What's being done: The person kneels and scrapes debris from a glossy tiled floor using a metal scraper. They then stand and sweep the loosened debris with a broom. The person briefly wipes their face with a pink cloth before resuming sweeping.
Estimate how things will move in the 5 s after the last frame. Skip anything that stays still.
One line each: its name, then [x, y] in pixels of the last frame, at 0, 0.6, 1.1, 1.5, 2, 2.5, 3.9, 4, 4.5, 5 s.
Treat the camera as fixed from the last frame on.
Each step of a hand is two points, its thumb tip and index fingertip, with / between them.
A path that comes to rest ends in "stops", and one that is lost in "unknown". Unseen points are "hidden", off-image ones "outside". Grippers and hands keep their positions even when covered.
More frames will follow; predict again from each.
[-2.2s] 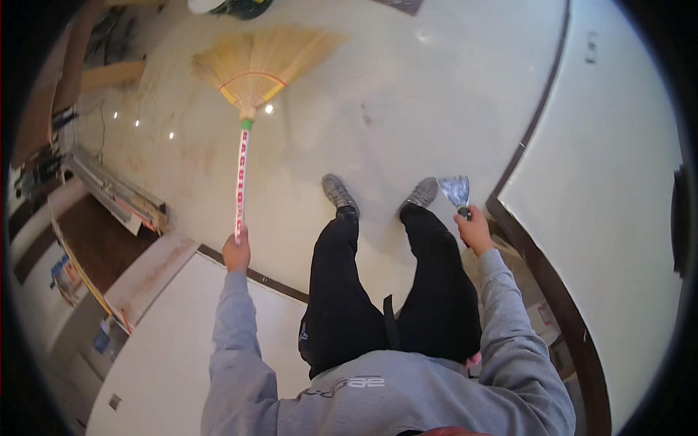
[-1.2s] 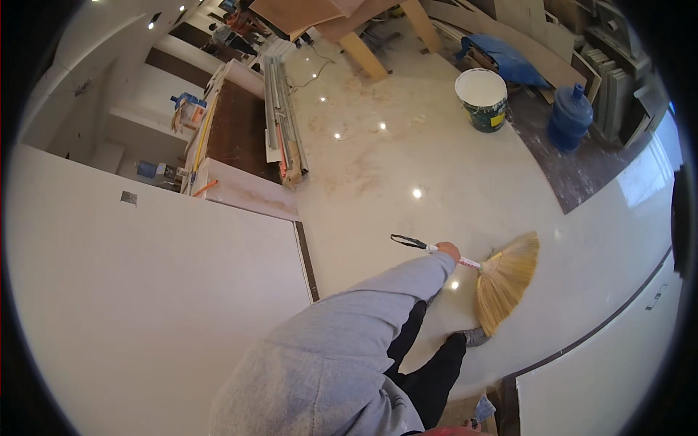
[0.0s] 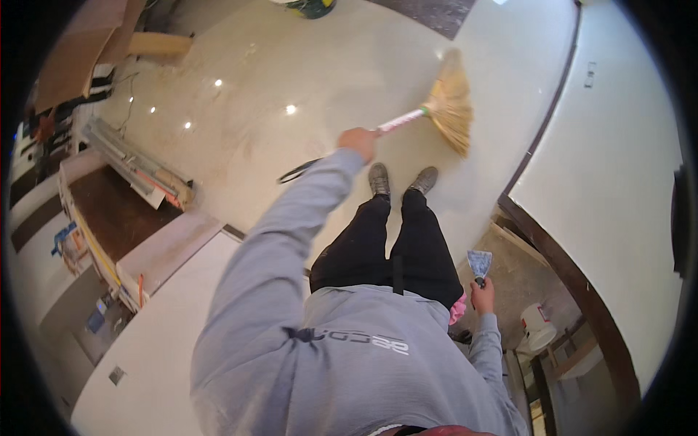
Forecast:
straw broom with pink-white handle: [430, 108] [318, 124] [324, 86] [494, 87] [427, 98] [324, 60] [337, 180] [316, 168] [360, 256] [368, 304]
metal scraper with black-yellow handle: [480, 269] [487, 282] [484, 267] [484, 285] [487, 277] [482, 267] [349, 329] [349, 330] [331, 321] [320, 335]
left hand: [365, 144]/[376, 134] [274, 153]/[273, 152] [252, 122]/[254, 114] [428, 94]/[431, 86] [378, 104]/[377, 102] [281, 92]/[278, 84] [273, 178]/[283, 168] [263, 176]/[269, 163] [286, 255]/[299, 244] [334, 282]/[344, 278]
right hand: [473, 283]/[478, 281] [482, 295]/[485, 293] [480, 282]/[482, 282] [478, 298]/[480, 297] [481, 290]/[482, 290] [475, 280]/[478, 280] [338, 334]/[341, 335] [338, 333]/[341, 334] [321, 324]/[323, 324] [310, 336]/[311, 336]

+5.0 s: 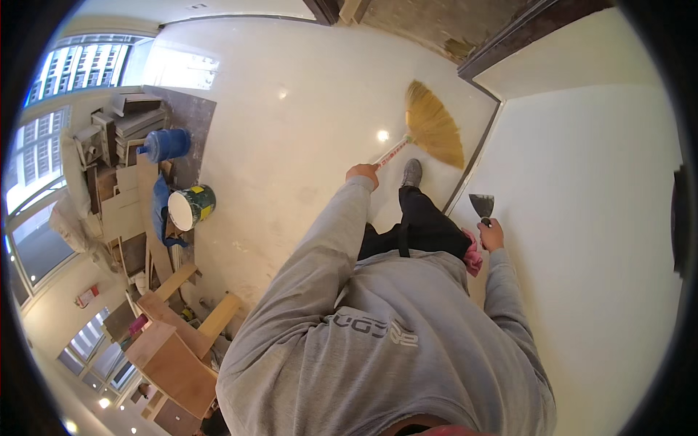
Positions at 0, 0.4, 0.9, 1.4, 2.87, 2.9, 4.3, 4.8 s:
straw broom with pink-white handle: [412, 136] [311, 180] [229, 255] [277, 212] [222, 224] [222, 216] [204, 168] [167, 121]
metal scraper with black-yellow handle: [482, 209] [462, 246] [435, 221] [433, 236] [370, 156] [369, 155] [415, 14] [309, 33]
left hand: [369, 178]/[374, 167] [289, 232]/[293, 219] [230, 287]/[228, 283] [258, 274]/[256, 262] [233, 298]/[227, 289] [231, 290]/[225, 281] [207, 195]/[208, 198] [170, 163]/[172, 165]
right hand: [480, 224]/[484, 224] [460, 259]/[465, 258] [433, 239]/[440, 236] [433, 249]/[441, 245] [399, 165]/[395, 158] [398, 164]/[393, 157] [419, 28]/[423, 23] [316, 31]/[321, 27]

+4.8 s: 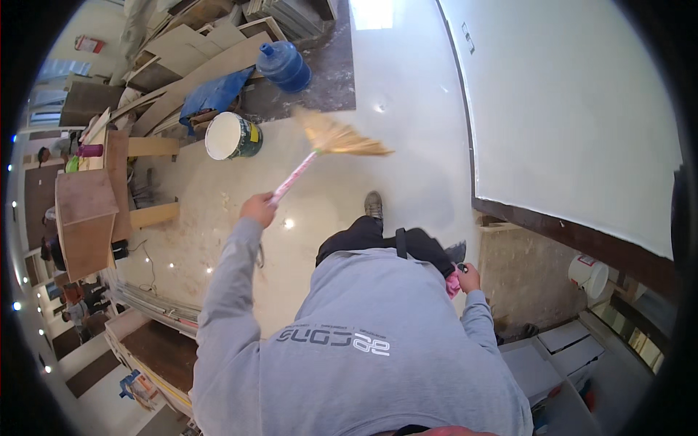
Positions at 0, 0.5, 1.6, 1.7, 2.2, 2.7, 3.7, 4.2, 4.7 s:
straw broom with pink-white handle: [320, 149] [407, 113] hidden hidden [308, 143] [348, 34] [345, 110] [276, 209] [239, 261]
metal scraper with black-yellow handle: [457, 256] [506, 220] hidden hidden [448, 26] [492, 59] outside [420, 39] [342, 41]
left hand: [275, 203]/[273, 194] [367, 150]/[368, 147] [307, 230]/[308, 234] [305, 228]/[308, 232] [312, 190]/[312, 191] [333, 76]/[330, 81] [342, 143]/[342, 147] [274, 229]/[277, 231] [299, 273]/[307, 284]
right hand: [459, 270]/[464, 266] [502, 234]/[506, 232] unknown

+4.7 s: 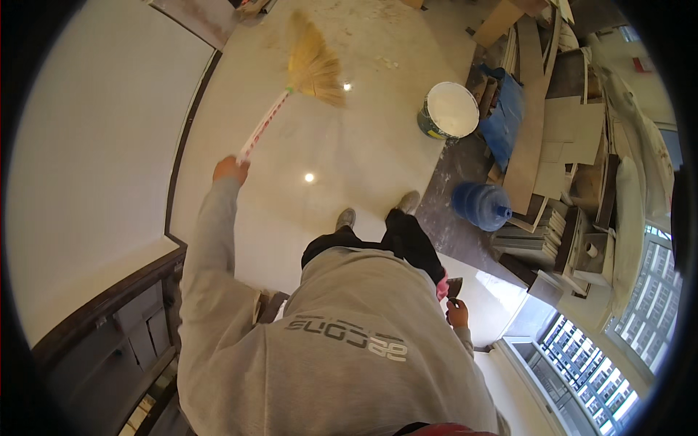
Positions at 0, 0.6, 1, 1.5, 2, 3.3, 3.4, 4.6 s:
straw broom with pink-white handle: [291, 89] [381, 155] [397, 162] [354, 83] [333, 73] [294, 2] [275, 23] [279, 54]
metal scraper with black-yellow handle: [454, 290] [507, 162] [500, 190] [510, 215] [454, 155] [485, 88] [472, 67] outside
left hand: [251, 161]/[239, 162] [327, 195]/[317, 196] [365, 150]/[362, 152] [318, 74]/[317, 76] [303, 72]/[303, 75] [259, 65]/[251, 71] [248, 98]/[242, 113] [319, 26]/[322, 34]
right hand: [450, 303]/[452, 301] [508, 176]/[508, 176] [503, 199]/[504, 199] [506, 225]/[508, 225] [458, 171]/[461, 170] [491, 95]/[492, 97] [479, 74]/[480, 74] outside

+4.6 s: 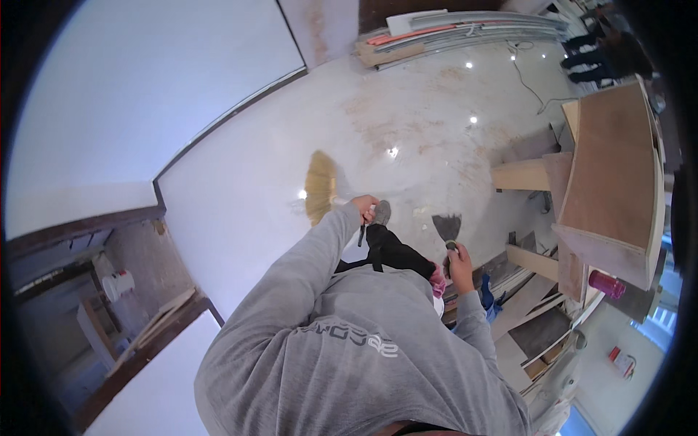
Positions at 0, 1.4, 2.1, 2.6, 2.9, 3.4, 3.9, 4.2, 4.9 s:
straw broom with pink-white handle: [323, 193] [280, 221] [269, 230] [272, 247] [275, 248] [278, 248] [277, 250] [287, 248] [279, 242]
metal scraper with black-yellow handle: [448, 232] [254, 196] [229, 218] [241, 230] [248, 226] [250, 224] [250, 227] [264, 222] [249, 218]
pink cloth: [437, 281] [375, 346] outside outside outside outside outside outside outside
left hand: [377, 197]/[374, 204] [256, 186]/[255, 194] [231, 206]/[231, 216] [242, 219]/[241, 228] [248, 216]/[247, 225] [253, 215]/[251, 223] [253, 218]/[251, 226] [266, 218]/[261, 224] [254, 209]/[252, 216]
right hand: [450, 251]/[451, 243] [383, 357]/[385, 351] outside outside outside outside outside outside outside

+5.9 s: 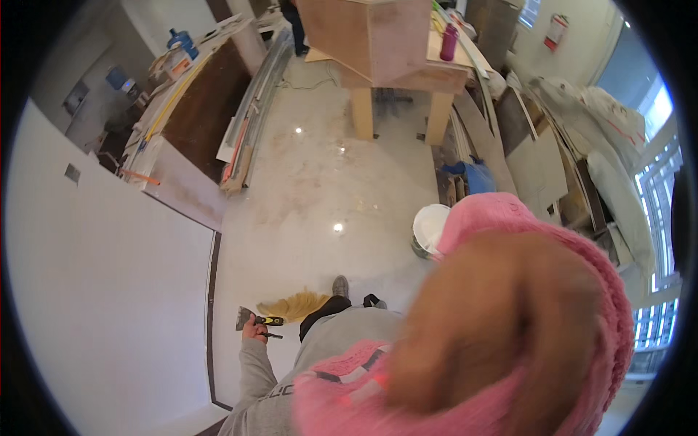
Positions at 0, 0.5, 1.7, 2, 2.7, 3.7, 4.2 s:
straw broom with pink-white handle: [288, 310] [290, 310] [276, 313] [289, 309] [282, 313] [265, 315] [261, 314]
metal scraper with black-yellow handle: [256, 319] [258, 324] [242, 329] [257, 323] [259, 329] [248, 327] [247, 330]
pink cloth: [513, 240] hidden hidden hidden hidden [420, 323] [386, 300]

